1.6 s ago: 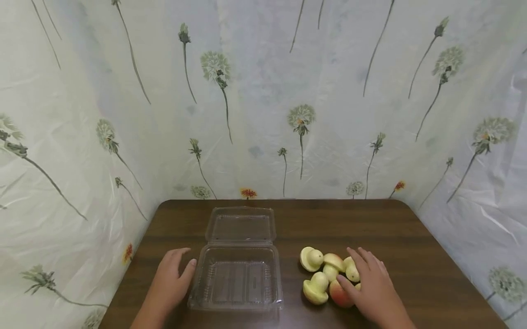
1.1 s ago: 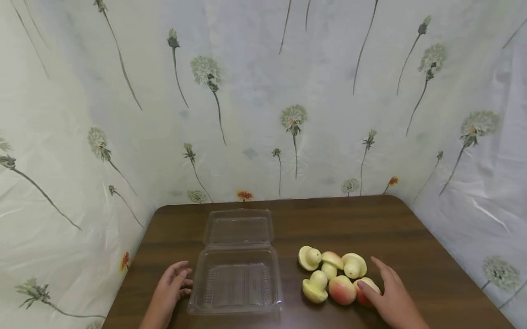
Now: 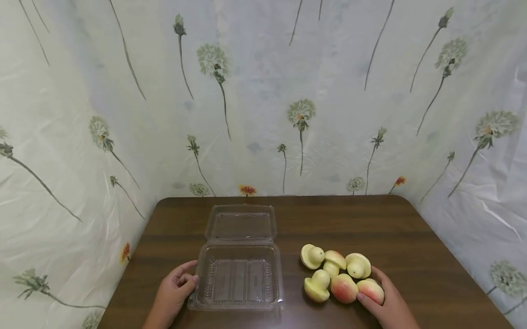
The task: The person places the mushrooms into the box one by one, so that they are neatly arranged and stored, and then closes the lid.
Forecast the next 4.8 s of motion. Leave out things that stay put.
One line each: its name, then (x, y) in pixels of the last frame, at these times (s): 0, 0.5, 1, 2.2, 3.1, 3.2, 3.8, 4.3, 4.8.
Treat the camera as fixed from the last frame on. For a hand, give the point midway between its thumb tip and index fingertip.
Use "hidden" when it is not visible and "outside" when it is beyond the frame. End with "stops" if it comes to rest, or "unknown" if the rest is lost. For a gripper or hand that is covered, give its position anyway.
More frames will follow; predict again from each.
yellow mushroom with red-tinged cap: (370, 292) (372, 293) (375, 297) (362, 282) (331, 274) (328, 274) (297, 269) (279, 270) (265, 270)
left hand: (211, 265) (211, 266) (211, 265) (209, 273) stops
right hand: (371, 274) (371, 279) (373, 283) (362, 269) (331, 261) (327, 260) (300, 258) (281, 261) (267, 261)

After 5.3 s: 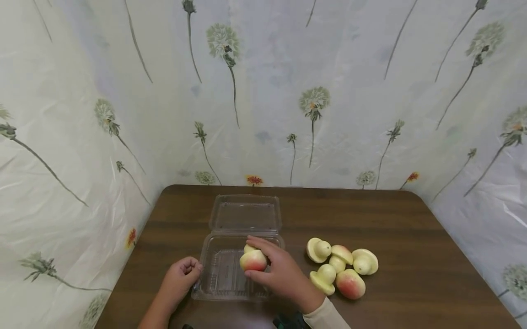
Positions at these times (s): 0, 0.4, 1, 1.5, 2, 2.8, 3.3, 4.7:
yellow mushroom with red-tinged cap: (253, 260) (243, 258) (221, 269) (216, 281) (215, 282) (218, 280) stops
right hand: (256, 253) (247, 250) (225, 262) (222, 274) (222, 276) (225, 267) (250, 263) (360, 269)

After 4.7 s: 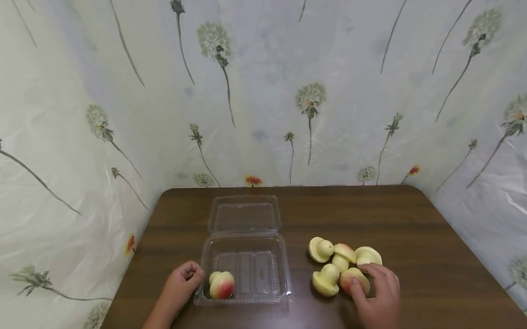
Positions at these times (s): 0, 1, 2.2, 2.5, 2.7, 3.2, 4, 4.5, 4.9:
yellow mushroom with red-tinged cap: (353, 281) (352, 281) (352, 281) (352, 282) (352, 282) (355, 277) (342, 273) (322, 273) (302, 272)
right hand: (362, 268) (362, 271) (354, 274) (356, 275) (358, 275) (361, 271) (347, 268) (328, 268) (310, 267)

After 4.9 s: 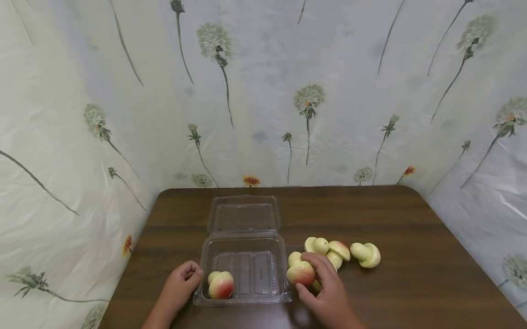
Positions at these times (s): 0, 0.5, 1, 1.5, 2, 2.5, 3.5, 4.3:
yellow mushroom with red-tinged cap: (301, 271) (283, 270) (268, 272) (257, 271) (252, 270) (245, 271) (244, 283) (244, 285)
right hand: (309, 267) (292, 266) (276, 267) (266, 267) (261, 265) (254, 266) (252, 275) (253, 277)

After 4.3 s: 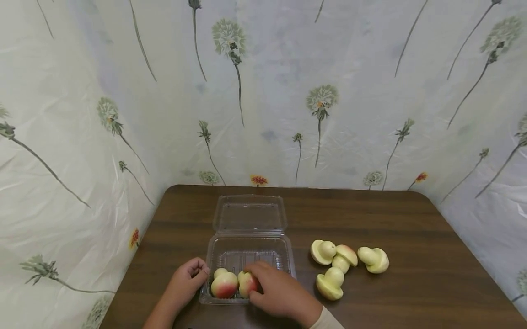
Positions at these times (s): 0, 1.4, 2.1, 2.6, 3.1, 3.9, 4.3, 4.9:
right hand: (258, 277) (265, 265) (300, 262) (316, 264) (330, 262) (329, 273) (326, 276) (325, 275)

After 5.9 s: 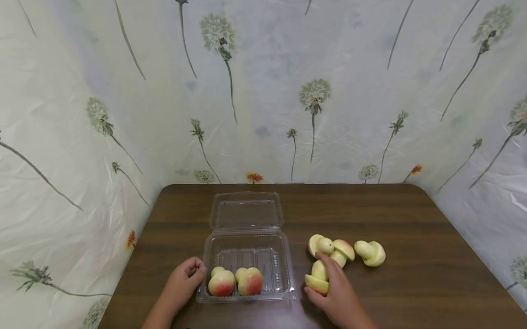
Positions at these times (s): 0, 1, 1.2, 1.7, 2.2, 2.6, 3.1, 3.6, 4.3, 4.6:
yellow mushroom with red-tinged cap: (317, 279) (311, 273) (306, 271) (295, 268) (283, 271) (277, 273) (273, 273) (270, 276) (267, 279) (266, 278)
right hand: (319, 266) (311, 261) (308, 260) (296, 258) (285, 262) (278, 263) (273, 264) (271, 269) stops

